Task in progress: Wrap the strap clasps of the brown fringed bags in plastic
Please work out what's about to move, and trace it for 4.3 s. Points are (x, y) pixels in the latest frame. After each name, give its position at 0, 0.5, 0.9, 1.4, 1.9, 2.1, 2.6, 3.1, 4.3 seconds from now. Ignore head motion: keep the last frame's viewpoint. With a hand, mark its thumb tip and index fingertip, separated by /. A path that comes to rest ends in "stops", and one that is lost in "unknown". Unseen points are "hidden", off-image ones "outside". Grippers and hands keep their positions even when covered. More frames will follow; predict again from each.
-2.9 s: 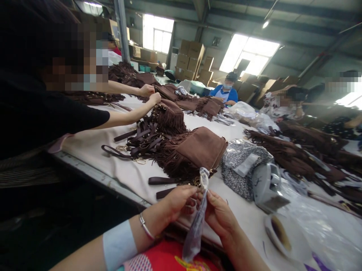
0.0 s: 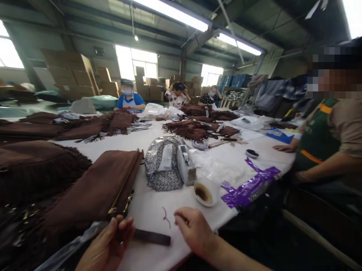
brown fringed bag with wrist strap: (96, 190) (98, 190) (100, 190) (103, 189) (103, 191) (104, 190) (103, 191) stops
small clear plastic wrapper: hidden (215, 171) (218, 177) (126, 233) (132, 237) (137, 240) (140, 252) (140, 252) (115, 228)
right hand: (181, 215)/(176, 217) (217, 173)/(221, 179) (219, 179)/(219, 184) (133, 243)/(136, 247) (129, 228)/(132, 233) (134, 231)/(139, 235) (137, 243)/(140, 245) (135, 245)/(140, 248) (114, 222)/(121, 231)

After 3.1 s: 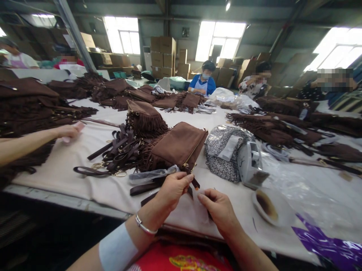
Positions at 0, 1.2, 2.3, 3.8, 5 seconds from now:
brown fringed bag with wrist strap: (180, 147) (175, 146) (174, 150) (172, 153) (172, 154)
small clear plastic wrapper: (200, 202) (189, 175) (174, 181) (173, 184) (174, 184)
left hand: (194, 176)/(191, 183) (188, 174)/(187, 180) (176, 177)/(176, 188) (176, 181)/(175, 191) (176, 182)/(177, 193)
right hand: (198, 195)/(198, 200) (192, 171)/(191, 180) (190, 183)/(182, 178) (178, 187)/(179, 191) (262, 159)/(262, 161)

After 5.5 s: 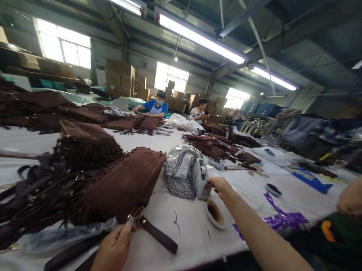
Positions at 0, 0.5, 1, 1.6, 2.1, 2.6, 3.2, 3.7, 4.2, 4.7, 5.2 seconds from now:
brown fringed bag with wrist strap: (122, 188) (125, 185) (128, 184) (128, 185) (127, 185) (127, 186) (127, 186) (125, 187) (125, 187) (126, 186) (128, 186)
small clear plastic wrapper: (131, 221) (132, 222) (129, 228) (128, 230) (129, 232) (131, 231) (134, 230) (130, 233) (128, 232) (130, 231) (131, 232)
piece of clear tape: (207, 186) (209, 188) (170, 232) (129, 224) (133, 228) (144, 221) (138, 224) (137, 222) hidden hidden hidden
left hand: (133, 221)/(132, 233) (134, 220)/(133, 232) (130, 226)/(134, 237) (128, 234)/(134, 237) (129, 229)/(133, 241) unknown
right hand: (206, 177)/(208, 181) (212, 191)/(211, 193) (168, 222)/(171, 232) (130, 224)/(137, 230) (138, 227)/(135, 237) (147, 220)/(150, 229) (140, 229)/(143, 216) (140, 223)/(136, 216) (132, 224)/(127, 229) (136, 228)/(140, 237) (133, 228)/(138, 236)

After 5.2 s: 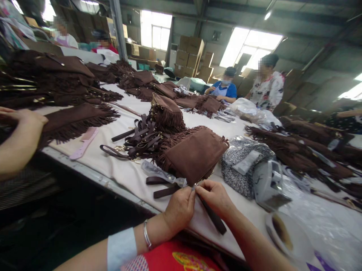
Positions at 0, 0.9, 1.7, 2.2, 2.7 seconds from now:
right hand: (197, 187)/(198, 195) (199, 195)/(199, 200) (196, 194)/(196, 197) (191, 196)/(190, 201) (194, 192)/(193, 196)

